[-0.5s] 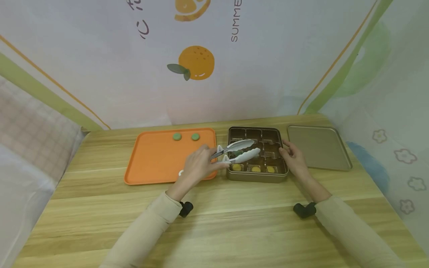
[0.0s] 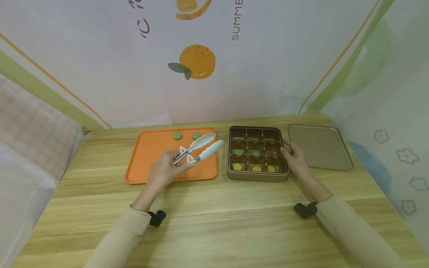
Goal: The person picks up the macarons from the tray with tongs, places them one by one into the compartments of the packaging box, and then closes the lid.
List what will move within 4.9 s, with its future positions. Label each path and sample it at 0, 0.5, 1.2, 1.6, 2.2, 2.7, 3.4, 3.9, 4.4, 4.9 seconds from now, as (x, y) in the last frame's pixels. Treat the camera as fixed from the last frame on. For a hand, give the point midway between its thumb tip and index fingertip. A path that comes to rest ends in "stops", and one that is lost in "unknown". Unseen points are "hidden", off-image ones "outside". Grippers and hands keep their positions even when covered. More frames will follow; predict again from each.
white-tipped metal tongs: (187, 156) (154, 157) (152, 152) (153, 152) (154, 151) (153, 153) (144, 156) (145, 157) (147, 156) (180, 148)
green macaron: (178, 136) (178, 136) (176, 136) (175, 135) (176, 135) (172, 139) (170, 140) (170, 139) (172, 138) (211, 131)
left hand: (185, 165) (153, 166) (151, 157) (152, 156) (151, 158) (150, 160) (142, 161) (142, 161) (145, 160) (179, 154)

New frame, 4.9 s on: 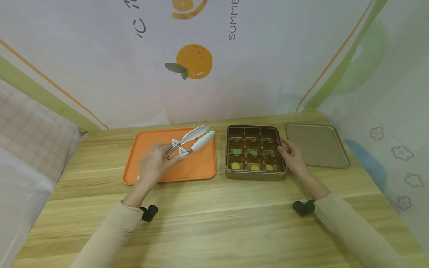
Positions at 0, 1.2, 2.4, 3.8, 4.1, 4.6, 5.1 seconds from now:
white-tipped metal tongs: (178, 148) (239, 153) (197, 148) (171, 149) (172, 149) (172, 150) (181, 145)
green macaron: (209, 131) (271, 147) (268, 153) stops
green macaron: (194, 136) (194, 136) (194, 136) (193, 135) (193, 135) (194, 135) (207, 129)
left hand: (177, 154) (237, 158) (196, 158) (169, 156) (169, 157) (170, 156) (181, 150)

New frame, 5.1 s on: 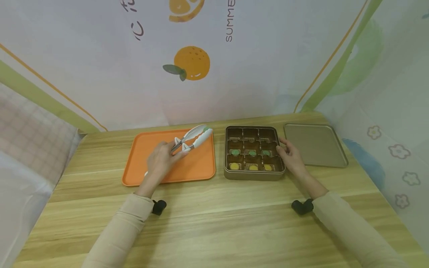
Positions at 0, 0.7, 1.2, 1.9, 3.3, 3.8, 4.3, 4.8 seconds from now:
white-tipped metal tongs: (180, 146) (209, 142) (211, 142) (189, 151) (96, 178) (95, 181) stops
green macaron: (206, 130) (236, 130) (235, 134) (235, 139) stops
left hand: (180, 151) (206, 149) (209, 148) (187, 160) (95, 184) (94, 185) (106, 156) (227, 142)
right hand: (276, 142) (276, 142) (276, 142) (277, 143) (275, 143) (275, 143) (279, 141) (320, 139)

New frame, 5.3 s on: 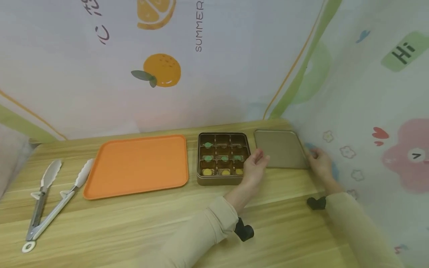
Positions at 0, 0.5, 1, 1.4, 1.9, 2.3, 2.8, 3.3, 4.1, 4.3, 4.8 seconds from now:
square metal box lid: (282, 149) (280, 149) (280, 149) (282, 151) (286, 148) (277, 137) (257, 125) (247, 134) (229, 147) (227, 148) (226, 151)
left hand: (262, 152) (262, 150) (260, 150) (260, 151) (262, 151) (252, 145) (225, 137) (207, 133) (199, 143) stops
right hand: (307, 151) (305, 153) (303, 154) (305, 156) (310, 152) (302, 140) (283, 131) (268, 132) (250, 143) (247, 144) (245, 147)

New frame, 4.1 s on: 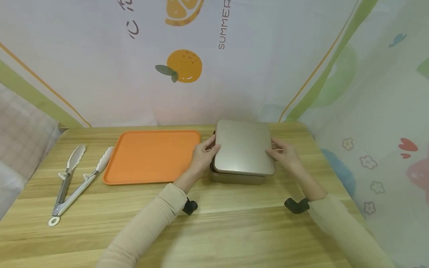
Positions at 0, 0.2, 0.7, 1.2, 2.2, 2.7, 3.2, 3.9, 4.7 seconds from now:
right hand: (265, 144) (263, 145) (260, 147) stops

